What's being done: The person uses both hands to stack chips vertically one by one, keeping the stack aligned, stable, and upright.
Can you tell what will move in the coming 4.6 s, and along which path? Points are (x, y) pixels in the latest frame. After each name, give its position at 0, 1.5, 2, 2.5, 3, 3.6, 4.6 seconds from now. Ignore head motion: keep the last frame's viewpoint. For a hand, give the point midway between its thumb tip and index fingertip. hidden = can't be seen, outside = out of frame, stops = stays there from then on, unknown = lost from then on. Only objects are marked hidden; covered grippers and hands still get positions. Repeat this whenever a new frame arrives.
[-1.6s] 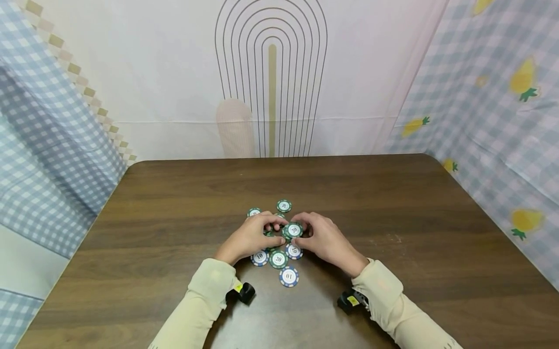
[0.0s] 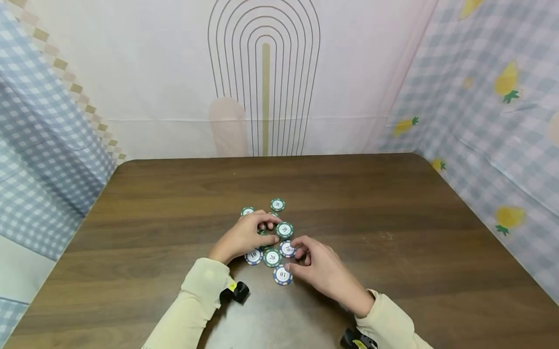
blue poker chip: (283, 274) (284, 276) (288, 269) (293, 259) (295, 238) (289, 228) (285, 228)
right hand: (291, 257) (288, 278) (290, 271) (294, 259) (296, 239) (291, 230) (286, 233)

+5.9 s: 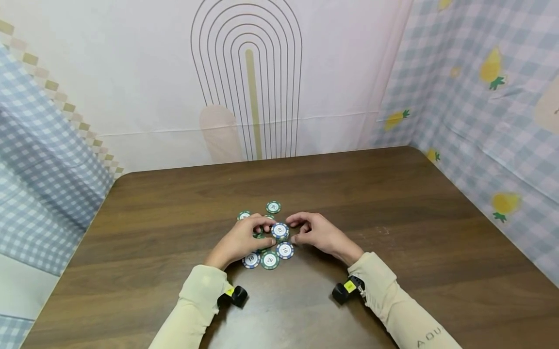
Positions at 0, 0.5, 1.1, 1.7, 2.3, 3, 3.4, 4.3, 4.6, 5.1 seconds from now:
blue poker chip: (285, 250) (285, 250) (285, 249) (290, 248) (294, 240) (287, 228) (283, 227) stops
right hand: (291, 231) (290, 243) (288, 251) (293, 250) (296, 242) (288, 229) (284, 228) (282, 231) stops

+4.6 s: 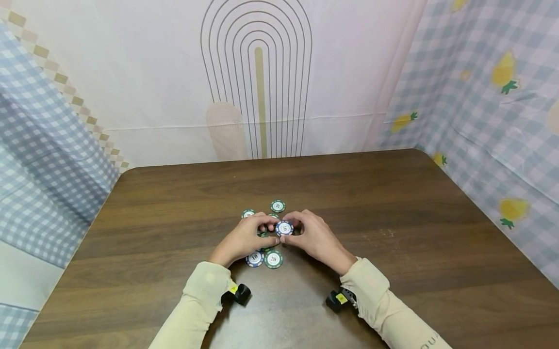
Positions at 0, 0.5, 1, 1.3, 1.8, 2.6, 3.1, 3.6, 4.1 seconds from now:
green poker chip: (278, 207) (278, 207) (278, 207) (278, 207) (278, 207) (277, 206) (280, 206) (286, 204) (288, 212)
right hand: (284, 230) (283, 233) (285, 228) (291, 214) (288, 204) (279, 207) (282, 207) (287, 206) (288, 216)

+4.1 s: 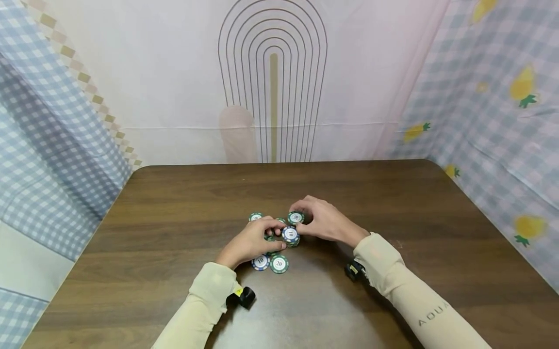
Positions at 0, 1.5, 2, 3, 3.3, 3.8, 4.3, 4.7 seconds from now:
green poker chip: (296, 217) (291, 233) stops
left hand: (289, 238) (289, 239) (289, 237) (289, 237) (289, 237) (283, 231) (261, 212) (258, 216)
right hand: (296, 221) (289, 235) (289, 235) (294, 239) stops

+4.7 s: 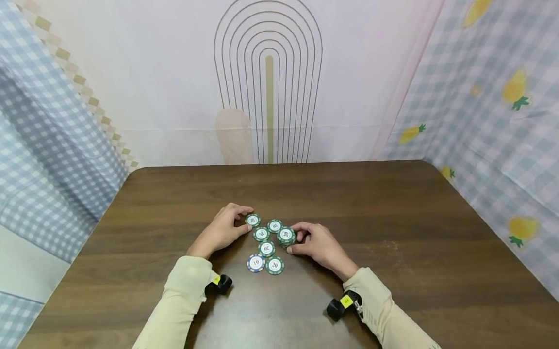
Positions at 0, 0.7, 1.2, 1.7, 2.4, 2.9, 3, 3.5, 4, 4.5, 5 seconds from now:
green poker chip: (252, 220) (250, 222) (249, 221) (261, 222) (278, 226) (285, 232) stops
left hand: (254, 218) (254, 223) (253, 223) (266, 224) (283, 228) (289, 232) (289, 232) (290, 232) (283, 220) (260, 225) (264, 235)

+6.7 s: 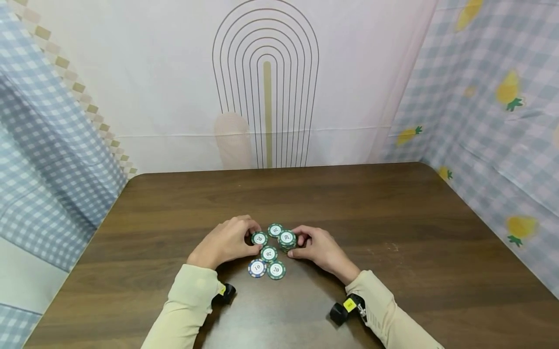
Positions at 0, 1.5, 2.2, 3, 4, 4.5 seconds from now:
green poker chip: (259, 238) (279, 232) (285, 234) stops
left hand: (262, 239) (283, 234) (288, 236) (289, 236) (277, 229) (280, 230)

